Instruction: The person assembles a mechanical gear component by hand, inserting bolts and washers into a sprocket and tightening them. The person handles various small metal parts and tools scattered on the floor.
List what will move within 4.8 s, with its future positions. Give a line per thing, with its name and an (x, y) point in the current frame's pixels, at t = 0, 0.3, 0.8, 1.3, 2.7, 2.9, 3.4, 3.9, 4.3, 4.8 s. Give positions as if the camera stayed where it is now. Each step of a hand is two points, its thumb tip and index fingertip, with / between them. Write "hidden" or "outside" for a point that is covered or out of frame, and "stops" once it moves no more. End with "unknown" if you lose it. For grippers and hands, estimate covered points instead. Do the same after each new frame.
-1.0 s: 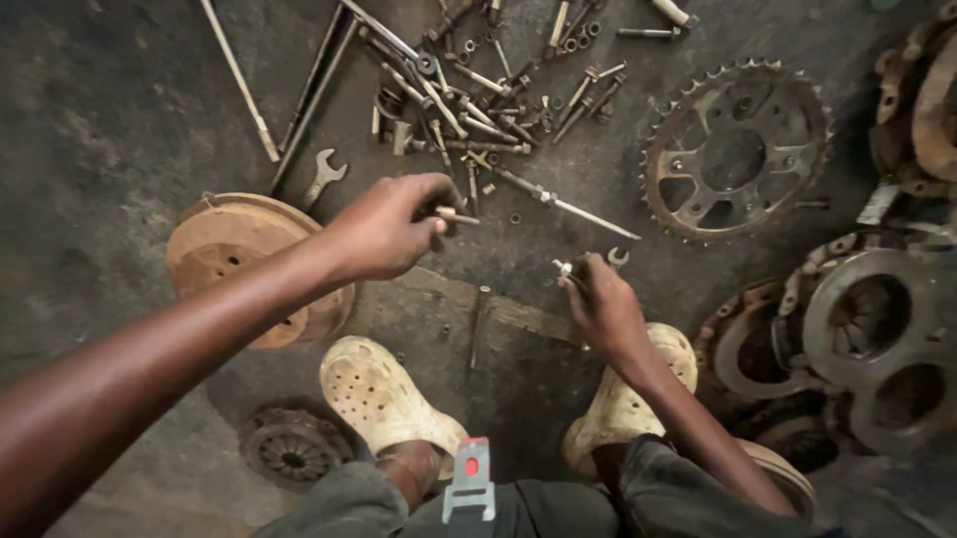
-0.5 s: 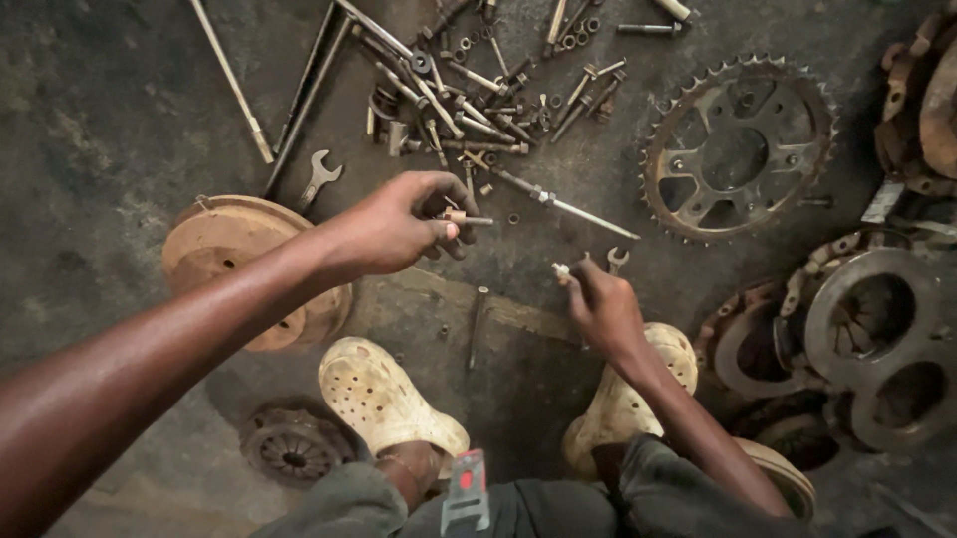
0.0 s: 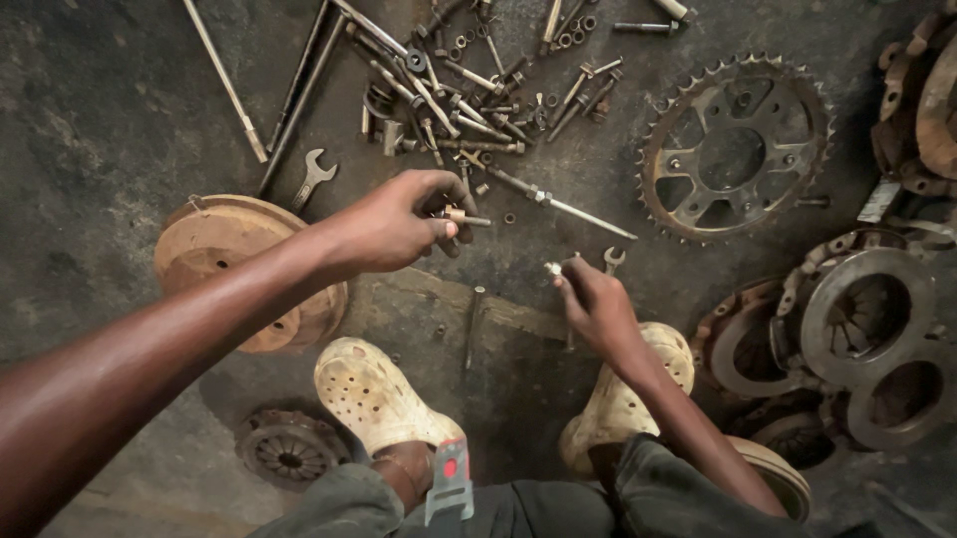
short brass-tinted bolt: (465, 218) (465, 218) (460, 216) (459, 210) (709, 284) (712, 287) (741, 283) (629, 190) (722, 278) (783, 265)
small silver nut: (553, 271) (554, 276) (553, 283) (556, 310) hidden (770, 298) (765, 297) hidden hidden hidden
left hand: (461, 230)/(470, 221) (459, 229)/(467, 221) (456, 223)/(464, 216) (455, 218)/(464, 210) (685, 291)/(715, 265) (686, 301)/(709, 275) (724, 294)/(753, 257) (643, 212)/(649, 185) (714, 273)/(713, 253) (682, 209)/(674, 203)
right hand: (560, 279)/(564, 271) (556, 284)/(563, 277) (556, 291)/(558, 270) (553, 317)/(558, 292) (722, 305)/(749, 282) (751, 308)/(776, 289) (739, 307)/(774, 280) (763, 286)/(789, 253) (733, 297)/(750, 263) (774, 269)/(784, 251)

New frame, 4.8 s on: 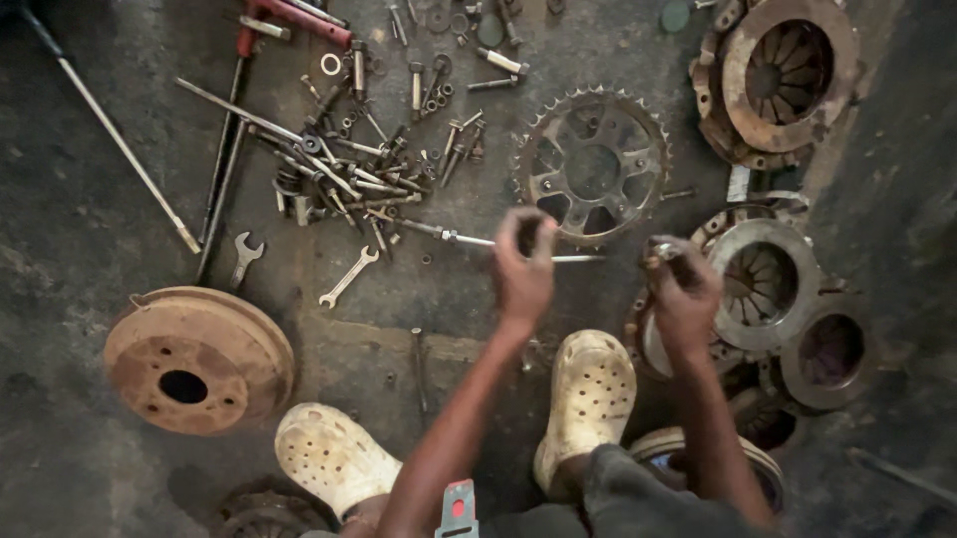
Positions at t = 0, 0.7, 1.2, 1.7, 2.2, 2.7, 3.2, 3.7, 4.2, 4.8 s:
short brass-tinted bolt: (659, 251) (626, 97) (587, 44) (542, 75) hidden hidden hidden hidden hidden hidden
left hand: (553, 222)/(547, 219) (553, 168)/(518, 139) (538, 175)/(491, 149) (531, 142)/(511, 132) (527, 152)/(516, 141) (528, 151)/(516, 139) (528, 152)/(516, 142) (525, 151)/(512, 136) (527, 142)/(512, 131) (535, 140)/(522, 137)
right hand: (654, 255)/(656, 239) (648, 101)/(617, 95) (594, 33)/(584, 41) (546, 79)/(529, 57) (542, 99)/(534, 95) (552, 115)/(535, 119) (551, 111)/(530, 121) (550, 106)/(535, 112) (555, 55)/(548, 58) (665, 163)/(669, 147)

